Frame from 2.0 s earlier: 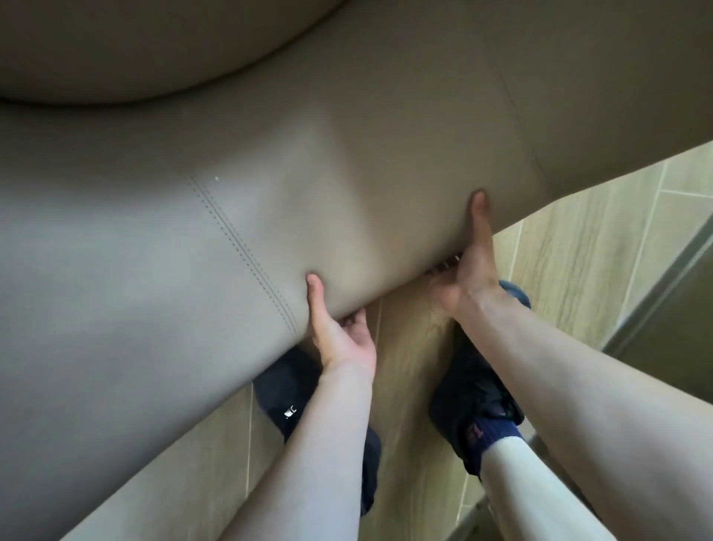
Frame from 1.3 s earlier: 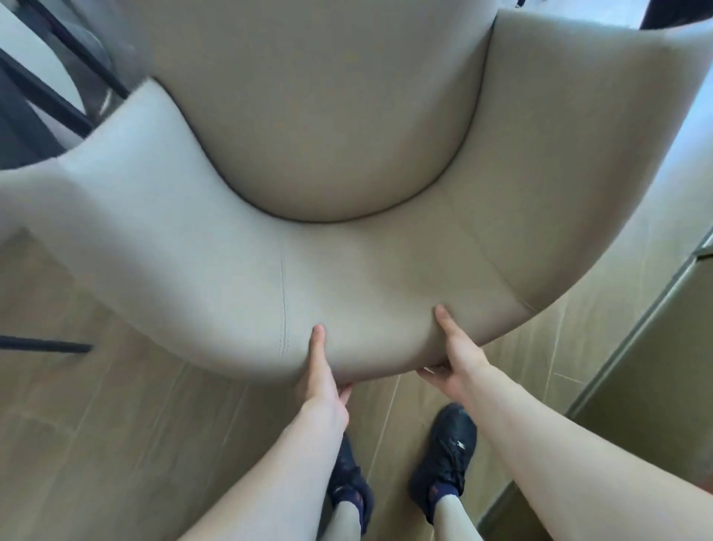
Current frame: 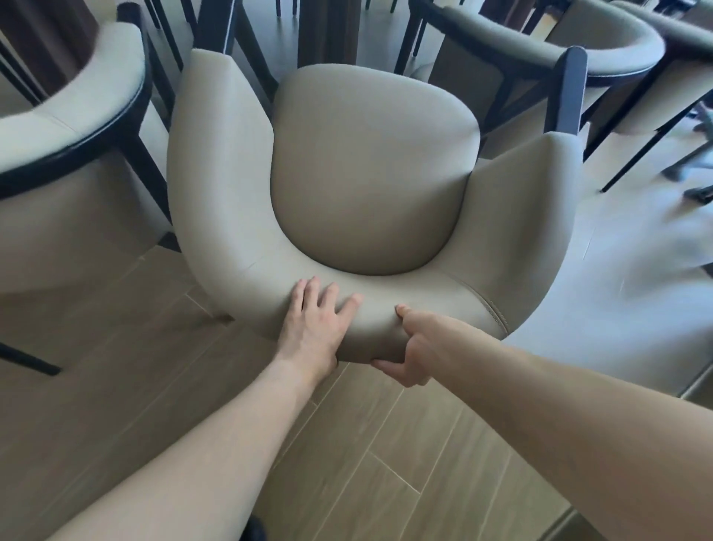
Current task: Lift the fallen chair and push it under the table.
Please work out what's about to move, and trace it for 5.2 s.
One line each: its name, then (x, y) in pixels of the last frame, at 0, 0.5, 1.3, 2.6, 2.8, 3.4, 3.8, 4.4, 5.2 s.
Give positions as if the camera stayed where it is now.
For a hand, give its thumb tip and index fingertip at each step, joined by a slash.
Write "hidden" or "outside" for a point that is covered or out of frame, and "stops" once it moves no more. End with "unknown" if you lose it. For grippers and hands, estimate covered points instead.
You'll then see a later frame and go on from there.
beige armchair with black frame: (373, 223) (374, 179) (373, 161) (333, 155) (331, 147) (330, 117) (324, 115) (316, 120) (329, 117)
left hand: (323, 344)/(353, 289) (344, 274)/(365, 217) (352, 230)/(357, 187) (382, 171)/(360, 141) (382, 154)/(361, 125) (371, 110)/(353, 88) (372, 114)/(350, 86) (412, 104)/(379, 82) (389, 43)/(374, 39)
right hand: (383, 326)/(381, 340) (389, 241)/(414, 277) (417, 245)/(399, 183) (432, 171)/(394, 123) (429, 153)/(392, 107) (416, 114)/(389, 76) (414, 116)/(390, 76) (445, 97)/(411, 57) (416, 57)/(412, 60)

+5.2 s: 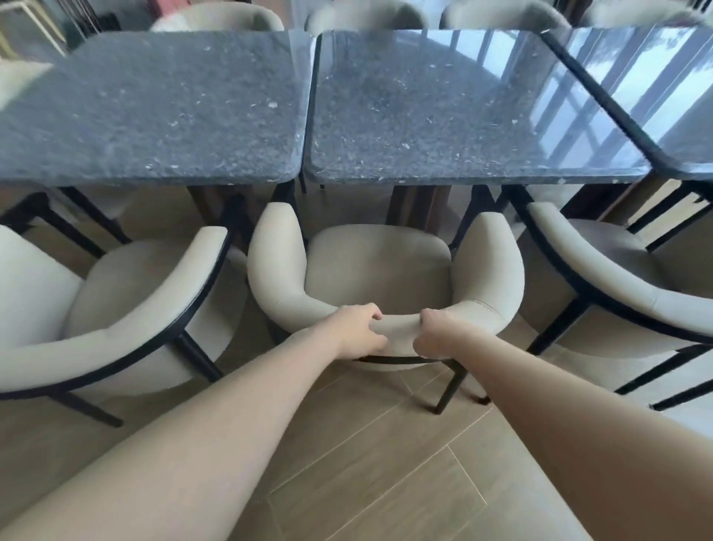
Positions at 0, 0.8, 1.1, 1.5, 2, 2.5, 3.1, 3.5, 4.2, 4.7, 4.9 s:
beige armchair with black frame: (381, 284) (416, 288) stops
beige armchair with black frame: (117, 307) (88, 305) (107, 307) (119, 312) (138, 326) (144, 339) (149, 331) (171, 313) (174, 316) (152, 289) (158, 289)
left hand: (380, 336)/(380, 311) outside outside outside outside outside (9, 234)/outside (29, 218)/(21, 237) (49, 222)/(36, 198) (20, 354)/(69, 305) (31, 350)/(67, 298)
right hand: (419, 336)/(425, 324) (57, 369)/(90, 359) (4, 363)/(53, 355) (33, 311)/(77, 314) (136, 268)/(163, 261) (173, 263)/(221, 249) (191, 258)/(232, 253) (211, 229)/(254, 222) (214, 229)/(235, 208) (28, 354)/(82, 301) (83, 351)/(90, 303)

